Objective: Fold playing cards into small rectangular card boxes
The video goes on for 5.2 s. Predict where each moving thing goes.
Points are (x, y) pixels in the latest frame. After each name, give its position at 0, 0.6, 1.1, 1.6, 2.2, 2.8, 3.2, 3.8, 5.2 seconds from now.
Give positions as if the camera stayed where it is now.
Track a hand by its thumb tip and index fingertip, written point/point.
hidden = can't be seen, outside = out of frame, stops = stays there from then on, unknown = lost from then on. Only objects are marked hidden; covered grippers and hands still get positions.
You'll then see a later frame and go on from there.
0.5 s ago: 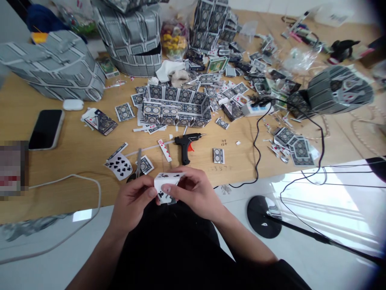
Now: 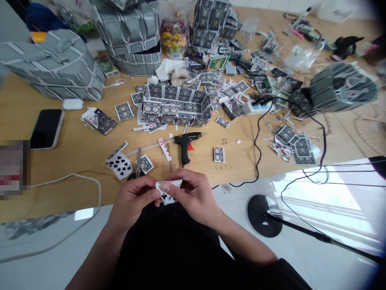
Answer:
white playing card with black clubs: (168, 191) (167, 192) (168, 191) (164, 187) (163, 183) (166, 176) (166, 177) (165, 177) (162, 193)
left hand: (159, 191)/(159, 192) (161, 192)/(158, 192) (160, 190)/(157, 191) (154, 182)/(150, 187) (153, 178)/(150, 190) (161, 186)/(159, 197) (160, 186)/(157, 198) (160, 187)/(156, 197) (158, 197)/(147, 209)
right hand: (157, 189)/(160, 185) (157, 189)/(160, 189) (158, 187)/(160, 188) (160, 188)/(159, 180) (160, 194)/(168, 192) (165, 187)/(169, 182) (163, 188)/(171, 183) (162, 191)/(169, 183) (153, 214)/(158, 197)

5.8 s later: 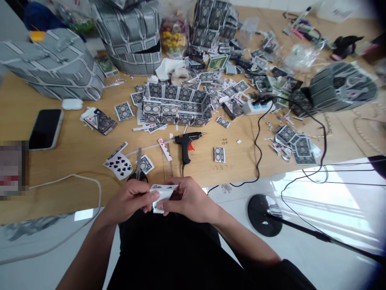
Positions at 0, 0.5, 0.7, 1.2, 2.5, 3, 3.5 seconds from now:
white playing card with black clubs: (162, 196) (161, 200) (162, 195) (163, 199) (165, 175) (165, 177) (169, 180)
left hand: (159, 193)/(148, 213) (159, 199)/(145, 217) (159, 202)/(150, 210) (155, 195)/(147, 212) (161, 187)/(156, 201) (163, 189)/(158, 203) (173, 191)/(165, 197)
right hand: (153, 217)/(158, 199) (154, 219)/(157, 202) (156, 216)/(161, 199) (157, 215)/(163, 191) (161, 187)/(171, 173) (161, 187)/(173, 171) (171, 187)/(170, 189)

